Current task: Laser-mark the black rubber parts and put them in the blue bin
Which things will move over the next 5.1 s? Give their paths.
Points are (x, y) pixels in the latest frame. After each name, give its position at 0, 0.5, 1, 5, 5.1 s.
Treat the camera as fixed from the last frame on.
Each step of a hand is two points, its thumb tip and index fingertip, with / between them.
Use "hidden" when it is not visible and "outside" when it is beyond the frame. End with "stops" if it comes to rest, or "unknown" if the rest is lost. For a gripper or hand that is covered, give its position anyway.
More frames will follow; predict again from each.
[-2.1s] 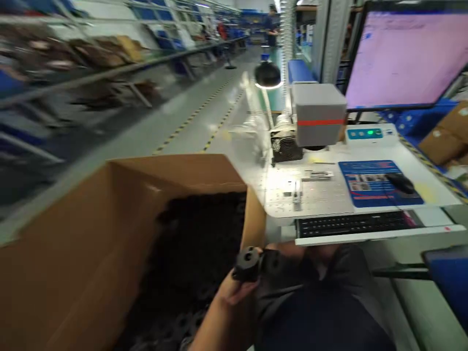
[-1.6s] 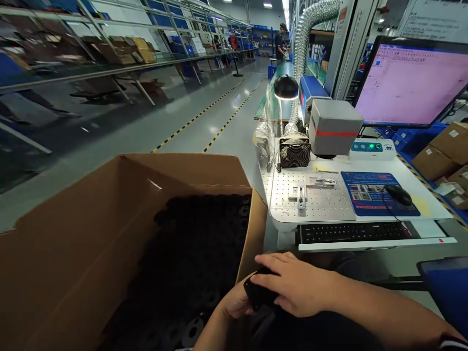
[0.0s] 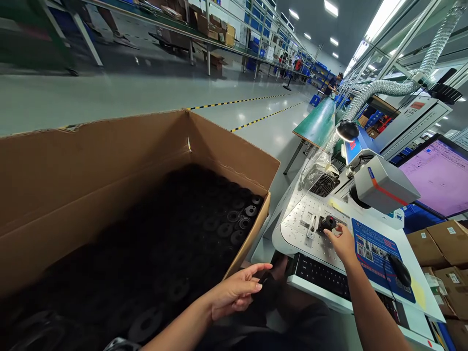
black rubber part: (268, 285) (267, 287) hidden (252, 299) (256, 303)
right hand: (326, 229)/(335, 224) (325, 230)/(327, 233) (343, 250)/(345, 244) (350, 333)/(353, 311) (309, 333)/(310, 299)

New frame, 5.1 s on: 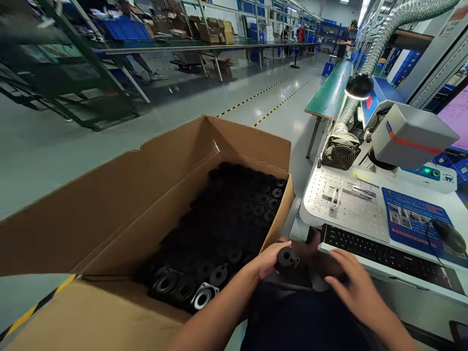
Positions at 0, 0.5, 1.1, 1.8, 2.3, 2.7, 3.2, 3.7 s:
black rubber part: (287, 259) (288, 263) (352, 197) (348, 193) stops
left hand: (291, 238)/(293, 249) (289, 235)/(294, 259) (278, 224)/(293, 240) (277, 222)/(291, 236) (276, 222)/(291, 236) (279, 220)/(292, 235) stops
right hand: (334, 281)/(332, 256) (288, 285)/(285, 252) (348, 199)/(358, 191) (343, 195)/(356, 186) (344, 199)/(353, 194) (347, 202)/(357, 194) (364, 258)/(360, 248) (363, 260)/(359, 242)

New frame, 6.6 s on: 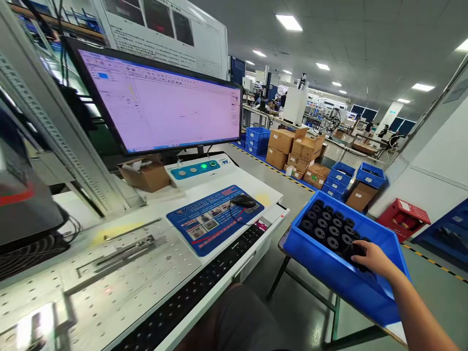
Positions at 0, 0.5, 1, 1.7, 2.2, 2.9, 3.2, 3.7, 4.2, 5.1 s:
black rubber part: (356, 254) (346, 252) hidden hidden hidden hidden hidden hidden hidden hidden
black rubber part: hidden hidden outside outside (74, 315) (73, 317) (80, 315) (69, 315) stops
right hand: (355, 257)/(352, 244) (349, 259)/(341, 245) (256, 326)/(251, 310) outside/(111, 344) (61, 335)/(86, 290) (73, 328)/(108, 285) (78, 326)/(104, 290) (120, 331)/(135, 303) (172, 349)/(161, 345) (88, 327)/(112, 295)

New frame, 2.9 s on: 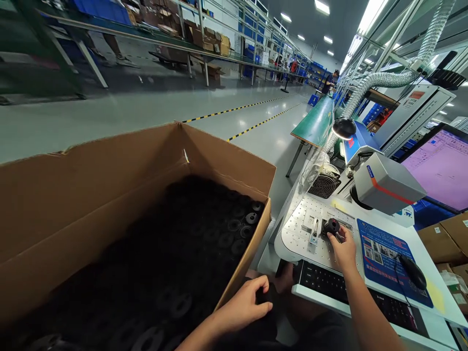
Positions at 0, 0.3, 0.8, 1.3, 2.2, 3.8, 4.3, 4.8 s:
black rubber part: (331, 228) (331, 229) (333, 227) (333, 227) (333, 227) outside hidden hidden
black rubber part: (266, 294) (265, 296) (268, 300) (271, 301) (270, 285) hidden hidden (306, 349)
left hand: (268, 307)/(262, 296) (268, 307)/(263, 295) (270, 307)/(265, 296) (275, 307)/(268, 299) (270, 282)/(270, 271) unknown
right hand: (330, 233)/(338, 226) (329, 233)/(335, 226) (347, 261)/(349, 252) (345, 301)/(340, 288) (341, 243)/(346, 236) outside unknown

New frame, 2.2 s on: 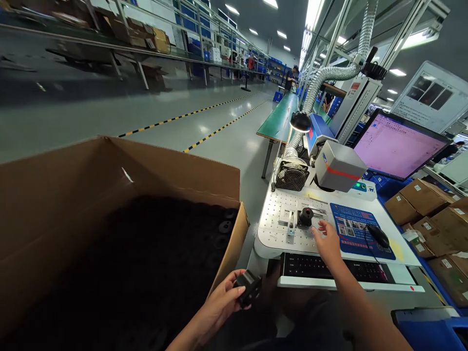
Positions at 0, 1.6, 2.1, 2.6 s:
black rubber part: (306, 216) outside hidden hidden
black rubber part: (248, 288) hidden hidden (286, 331)
right hand: (315, 229)/(318, 222) outside unknown

